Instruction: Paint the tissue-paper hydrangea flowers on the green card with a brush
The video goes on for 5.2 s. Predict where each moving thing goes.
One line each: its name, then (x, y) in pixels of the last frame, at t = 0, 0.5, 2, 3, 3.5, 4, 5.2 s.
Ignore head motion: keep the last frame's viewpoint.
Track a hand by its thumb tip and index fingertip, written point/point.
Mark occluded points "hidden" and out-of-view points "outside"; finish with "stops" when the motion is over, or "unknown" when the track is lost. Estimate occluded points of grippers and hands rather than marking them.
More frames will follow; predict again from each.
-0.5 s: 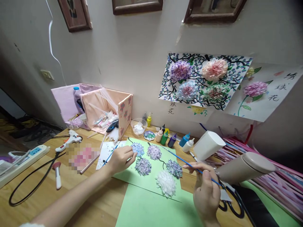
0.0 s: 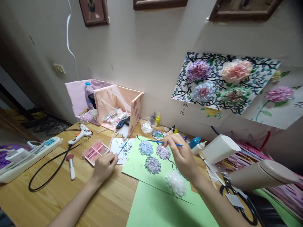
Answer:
blue paintbrush: (163, 143) (117, 138) (114, 143) (119, 138) (121, 133) (121, 131) (117, 142)
stack of clear plastic palettes: hidden hidden hidden hidden hidden (81, 116) (86, 158)
left hand: (116, 154)/(113, 165) (107, 149)/(110, 157) (110, 153)/(108, 162) (94, 134)/(92, 134) unknown
right hand: (169, 138)/(165, 148) (117, 140)/(118, 146) (114, 134)/(115, 141) (118, 137)/(118, 143) (122, 131)/(119, 137) (122, 129)/(119, 135) (105, 142)/(109, 147)

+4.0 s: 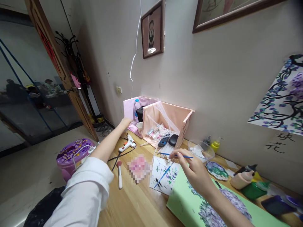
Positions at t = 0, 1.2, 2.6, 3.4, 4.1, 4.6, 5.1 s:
blue paintbrush: (174, 155) (173, 170) (148, 181) (149, 177) stops
stack of clear plastic palettes: (131, 127) (142, 176) (138, 172) stops
left hand: (136, 123)/(135, 120) (122, 161)/(145, 166) (130, 160)/(140, 164) (134, 160)/(144, 168) (132, 161)/(143, 163) stops
right hand: (177, 153)/(171, 158) (161, 165)/(162, 171) (146, 195)/(143, 195) (146, 194)/(148, 197) (146, 197)/(148, 201) stops

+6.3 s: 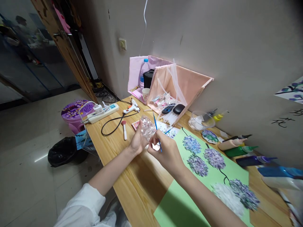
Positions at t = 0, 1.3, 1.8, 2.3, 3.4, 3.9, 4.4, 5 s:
blue paintbrush: (157, 130) (212, 116) (201, 120) (199, 117) hidden hidden (224, 172) (162, 135)
clear flower-shaped palette: (149, 131) (181, 115) (175, 121) (173, 118) outside outside (210, 71) (193, 64)
stack of clear plastic palettes: (147, 127) hidden hidden (136, 90) (148, 91) stops
right hand: (152, 146)/(154, 145) (200, 125)/(207, 134) (194, 128)/(198, 134) (195, 127)/(195, 134) unknown

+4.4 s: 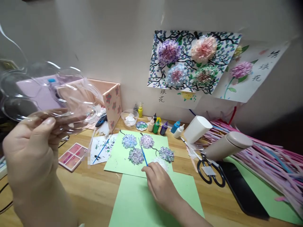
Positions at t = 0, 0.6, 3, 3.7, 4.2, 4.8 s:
blue paintbrush: (144, 156) (99, 154) (97, 160) stops
clear flower-shaped palette: (50, 98) (10, 99) (110, 116) (123, 120) (127, 120) (129, 122)
white paint bottle: (179, 131) (179, 131) (178, 132) (179, 131) (179, 131) (170, 127)
left hand: (56, 123)/(59, 112) (20, 124)/(29, 116) (101, 116)/(106, 114) (115, 121)/(118, 120) (120, 123)/(121, 123) (123, 123)/(125, 125)
right hand: (149, 175)/(142, 173) (101, 170)/(96, 171) (177, 132)/(179, 137) (187, 131)/(189, 131) (178, 132)/(181, 130) (177, 131)/(178, 129)

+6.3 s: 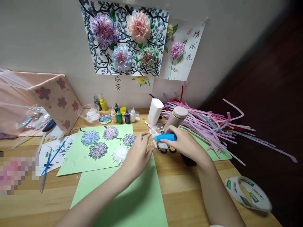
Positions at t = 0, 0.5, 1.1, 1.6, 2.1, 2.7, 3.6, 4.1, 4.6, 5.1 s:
blue paint bottle: (166, 137) (155, 125) (150, 127) (149, 129) (148, 130) (148, 131) (148, 131) (147, 132) (152, 126) (158, 122)
left hand: (152, 148)/(154, 136) (152, 131)/(155, 128) (153, 132)/(153, 126) (150, 131)/(149, 129) (147, 132)/(146, 130) (146, 132)/(146, 131) (146, 132)/(146, 132) (147, 133)/(146, 132) (146, 124)/(145, 121) (137, 127)/(135, 131)
right hand: (163, 139)/(165, 136) (150, 129)/(154, 125) (151, 131)/(150, 128) (148, 131)/(150, 131) (147, 132)/(149, 132) (148, 132)/(149, 132) (147, 132)/(150, 133) (147, 132)/(149, 133) (149, 127)/(154, 126) (159, 118)/(164, 118)

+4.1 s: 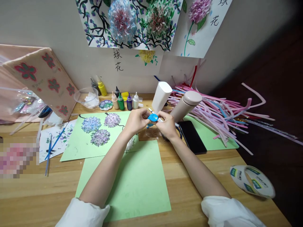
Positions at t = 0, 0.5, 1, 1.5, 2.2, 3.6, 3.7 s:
blue paint bottle: (152, 119) (159, 113) (166, 108) (153, 106) (150, 108) (150, 104) (150, 104)
left hand: (152, 120)/(151, 120) (152, 110)/(151, 107) (141, 114)/(139, 118) (156, 108)/(155, 104) (156, 109)/(155, 111) (138, 93)/(133, 92) (138, 91)/(133, 90)
right hand: (151, 120)/(154, 120) (155, 114)/(160, 113) (168, 104)/(173, 104) (151, 117)/(154, 108) (149, 118)/(147, 116) (169, 110)/(159, 111) (169, 110)/(159, 111)

